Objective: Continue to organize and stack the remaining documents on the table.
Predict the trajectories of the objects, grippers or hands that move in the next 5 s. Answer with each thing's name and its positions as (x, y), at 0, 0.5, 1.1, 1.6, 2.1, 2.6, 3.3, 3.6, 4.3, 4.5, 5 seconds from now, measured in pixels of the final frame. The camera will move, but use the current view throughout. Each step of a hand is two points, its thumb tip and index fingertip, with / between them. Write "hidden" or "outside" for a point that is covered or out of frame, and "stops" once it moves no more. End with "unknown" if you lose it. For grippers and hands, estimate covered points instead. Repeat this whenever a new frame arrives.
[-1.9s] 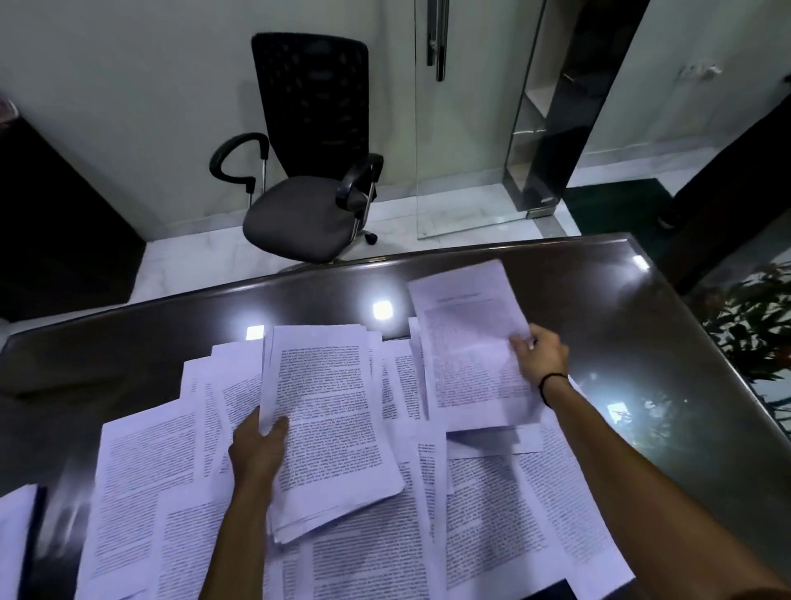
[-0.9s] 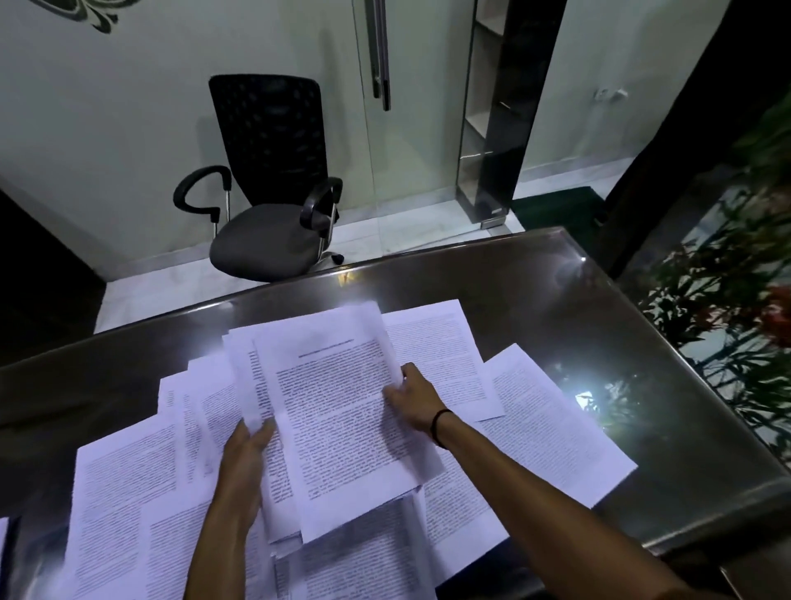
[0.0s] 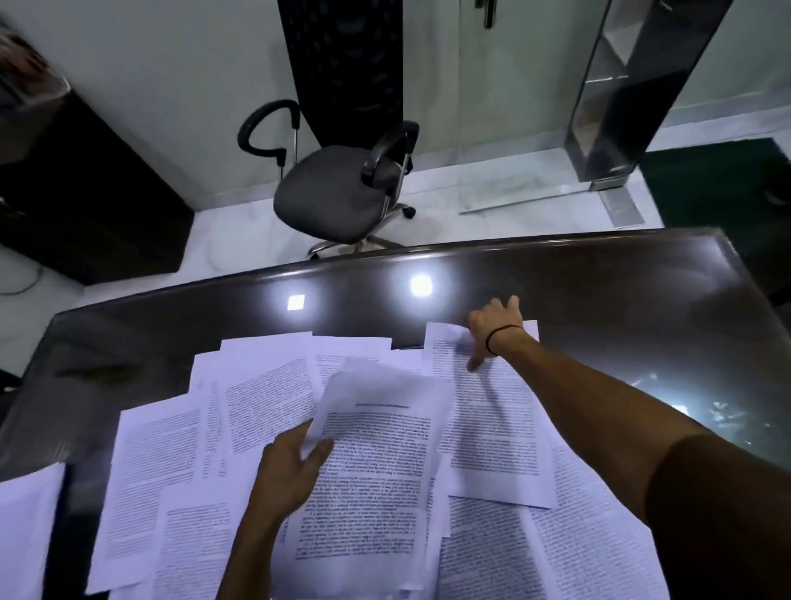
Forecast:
stack of printed papers: (365, 482) (409, 426) (401, 442) (390, 532) (426, 510) (414, 470) (341, 531) (251, 509) (228, 562) (257, 520) (241, 530)
printed sheet with heading: (491, 414) (457, 371) (402, 427) (394, 520) (429, 500) (414, 461) hidden hidden hidden hidden hidden
printed sheet: (599, 526) (599, 526) (599, 526) (615, 563) (593, 537) (585, 466) (332, 547) hidden hidden hidden hidden
left hand: (328, 440)/(325, 426) (414, 369)/(415, 360) (313, 432)/(296, 399) (337, 529)/(336, 499) (378, 495)/(375, 466) (376, 460)/(370, 434) (261, 532)/(262, 509) (198, 547)/(184, 558) (124, 566)/(153, 532) (194, 567)/(190, 513) (155, 563)/(155, 518)
right hand: (468, 362)/(476, 326) (488, 308)/(497, 320) (459, 419)/(450, 407) (534, 522)/(565, 486) (624, 516)/(646, 504) (628, 469)/(625, 448) (379, 520)/(375, 485) (309, 538)/(299, 532) (228, 533)/(264, 532) (287, 541)/(295, 530) (286, 523)/(275, 507)

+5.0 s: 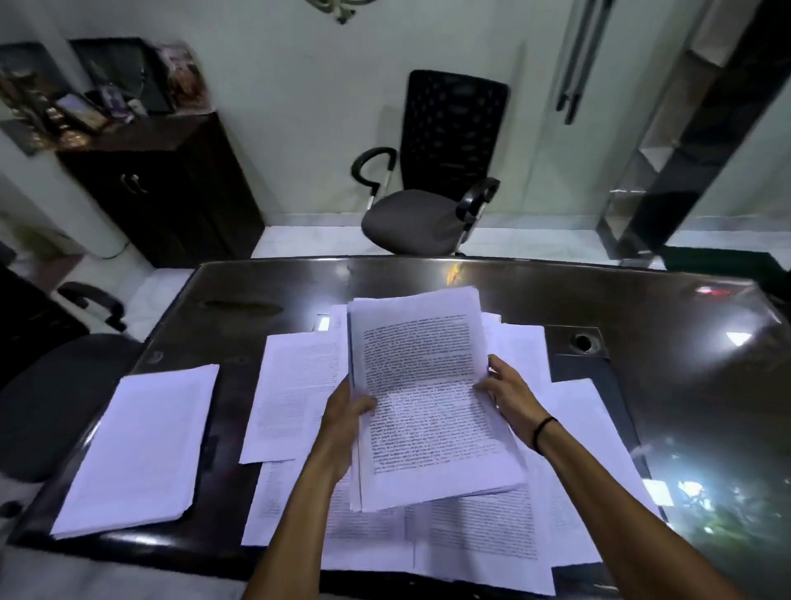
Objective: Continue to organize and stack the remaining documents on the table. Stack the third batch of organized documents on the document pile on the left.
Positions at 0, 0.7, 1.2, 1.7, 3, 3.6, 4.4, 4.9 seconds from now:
stack of printed papers: (426, 396) (260, 440) (157, 447) (147, 439) stops
printed sheet: hidden hidden hidden (368, 352) (369, 343) (392, 340) (301, 451) (301, 451)
left hand: (374, 398)/(371, 372) (195, 450)/(196, 426) (105, 449)/(99, 446) (242, 388)/(242, 387) (344, 342)/(341, 338) (369, 337)/(347, 334) (280, 421)/(264, 412) (446, 448)/(429, 447)
right hand: (477, 384)/(468, 373) (280, 405)/(270, 397) (177, 426)/(191, 421) (278, 401)/(288, 398) (391, 333)/(406, 337) (411, 326)/(419, 323) (354, 425)/(369, 418) (500, 476)/(539, 456)

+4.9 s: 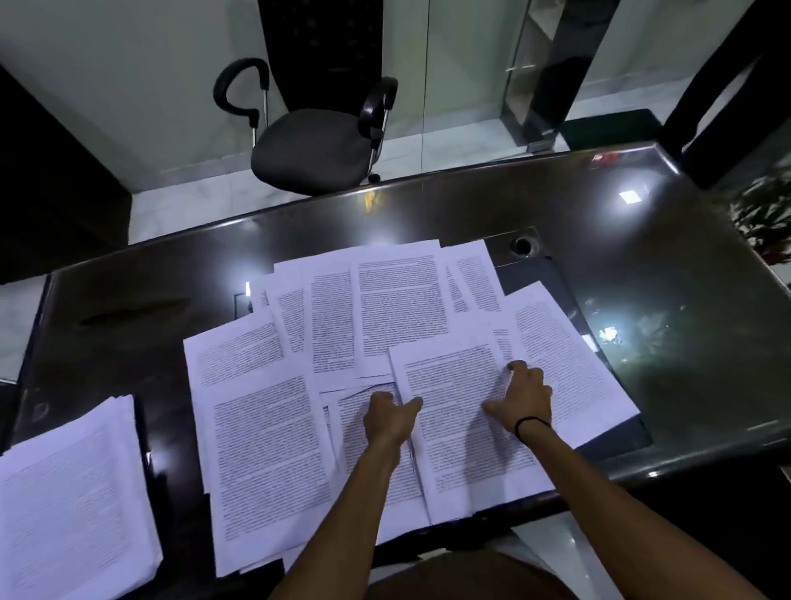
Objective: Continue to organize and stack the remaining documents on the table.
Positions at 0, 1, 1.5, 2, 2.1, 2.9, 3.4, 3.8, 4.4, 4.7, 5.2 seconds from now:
printed sheet: (269, 460) (330, 396) (255, 448) (263, 450) (263, 450) (263, 450) (263, 450) (263, 450) (263, 450) hidden hidden
printed sheet: (402, 303) (402, 303) (402, 303) (402, 303) (402, 303) (389, 311) (391, 305) (428, 289) hidden hidden hidden
printed sheet: (331, 322) (331, 322) (331, 322) (331, 322) (331, 322) (327, 301) (329, 312) (309, 306) (322, 336) (276, 408) (255, 463)
left hand: (422, 400)/(404, 403) (269, 396)/(249, 359) (212, 470)/(210, 454) (277, 424)/(259, 412) (315, 397)/(309, 388) (339, 315)/(306, 317) (326, 302)/(316, 300) (291, 304)/(290, 297) (277, 338)/(298, 338) (186, 390)/(235, 386) (220, 471)/(209, 474)
right hand: (480, 407)/(509, 374) (280, 368)/(267, 371) (287, 441)/(301, 438) (337, 402)/(358, 392) (367, 380)/(385, 374) (411, 310)/(439, 290) (421, 295)/(430, 293) (417, 236)/(408, 238) (317, 305)/(341, 243) (306, 353)/(309, 344) (289, 417)/(308, 401)

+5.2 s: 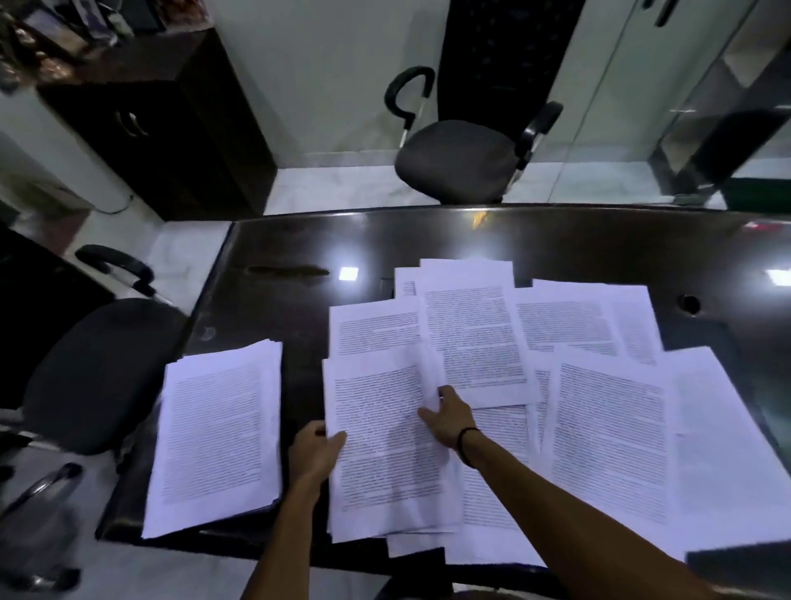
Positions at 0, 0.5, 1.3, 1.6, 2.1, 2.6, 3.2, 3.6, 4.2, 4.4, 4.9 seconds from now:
printed sheet: (470, 334) (470, 334) (489, 394) (400, 414) (395, 391) (387, 402) hidden hidden hidden hidden hidden
printed sheet: hidden hidden (484, 287) (478, 326) (524, 296) (451, 353) (375, 452) (380, 444) stops
partly printed sheet: hidden hidden hidden hidden hidden hidden (596, 443) (596, 443) (623, 460) (631, 457) (478, 373)
printed sheet: hidden hidden hidden hidden hidden hidden (565, 328) (565, 328) (565, 328) (565, 328) (563, 347)
left hand: (346, 435)/(336, 434) (525, 386)/(516, 383) (482, 381)/(460, 386) (381, 416)/(374, 416) (366, 380)/(362, 374) (389, 353)/(401, 352) (344, 441)/(337, 435) (458, 407)/(439, 397) (581, 428)/(568, 438) (575, 414)/(564, 413) (435, 356)/(425, 355)
right hand: (420, 406)/(435, 396) (553, 398)/(578, 385) (573, 367)/(572, 358) (481, 361)/(512, 324) (548, 311)/(554, 312) (483, 360)/(480, 347) (426, 441)/(430, 429) (538, 416)/(567, 398) (627, 436)/(655, 421) (625, 409)/(656, 404) (597, 372)/(618, 356)

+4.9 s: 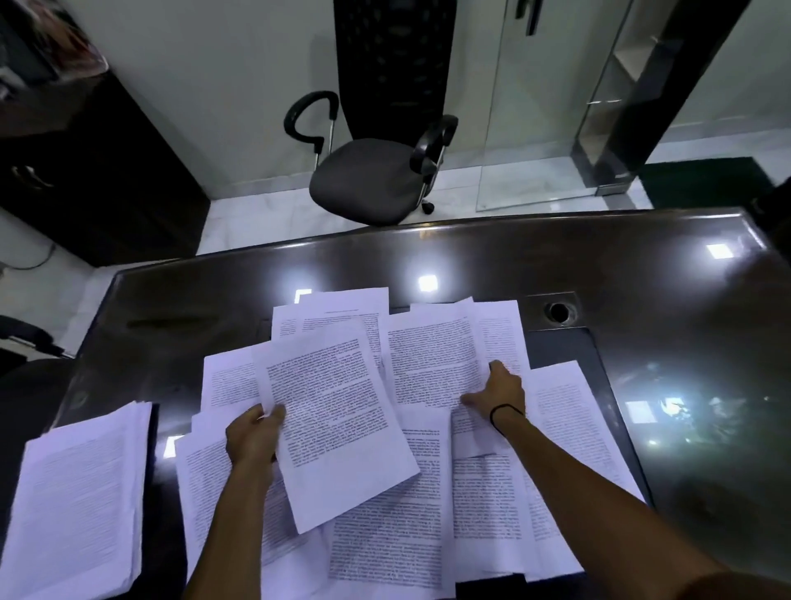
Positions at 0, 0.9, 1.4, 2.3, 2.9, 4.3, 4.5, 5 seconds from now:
partly printed sheet: (336, 414) (316, 415) (296, 456) (290, 431) hidden hidden hidden hidden
printed sheet: (439, 371) (391, 349) (304, 442) (303, 408) hidden hidden hidden hidden
printed sheet: (393, 513) (393, 513) (401, 500) (411, 408) (269, 479) (235, 480) stops
printed sheet: (501, 336) (501, 336) (501, 336) (501, 336) (501, 336) (467, 372) (478, 362) (518, 308)
printed sheet: hidden hidden hidden hidden hidden hidden (423, 349) (414, 319)
loose stack of printed papers: hidden hidden hidden hidden (260, 506) (235, 479) stops
left hand: (285, 405)/(278, 403) (296, 360)/(305, 358) (253, 451)/(250, 442) (287, 413)/(293, 401) (196, 510)/(194, 498) (441, 366)/(424, 366) (446, 353)/(417, 343) (393, 309)/(393, 303)
right hand: (459, 398)/(484, 377) (430, 374)/(431, 364) (395, 492)/(447, 447) (430, 405)/(428, 393) (291, 469)/(292, 450) (490, 352)/(506, 350) (497, 337)/(502, 336) (553, 288)/(547, 289)

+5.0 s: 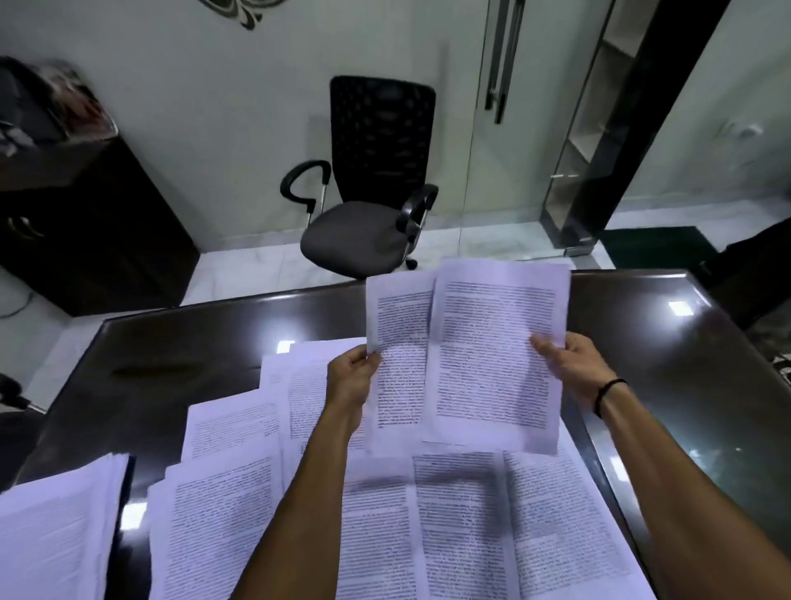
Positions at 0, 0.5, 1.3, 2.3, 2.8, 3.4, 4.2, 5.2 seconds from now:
printed sheet: (497, 355) (461, 401) (426, 508) (407, 433) hidden hidden hidden hidden
printed sheet: (402, 365) (347, 389) hidden hidden hidden hidden hidden hidden
printed sheet: (571, 520) (571, 520) (551, 522) (519, 415) (294, 542) (212, 542) (210, 543) (168, 506)
loose stack of printed papers: (216, 520) (216, 520) (216, 520) (216, 520) (216, 520) (238, 559) (236, 558) (213, 519)
left hand: (383, 356)/(383, 350) (323, 393)/(329, 383) (374, 477)/(368, 468) (383, 419)/(391, 415) (245, 550)/(239, 530) (184, 575)/(168, 532) (194, 571)/(183, 531) (126, 535)/(141, 505)
right hand: (526, 336)/(521, 337) (487, 379)/(484, 371) (543, 501)/(583, 473) (537, 408)/(535, 402) (345, 534)/(338, 513) (254, 519)/(294, 490) (238, 525)/(275, 498) (221, 505)/(228, 463)

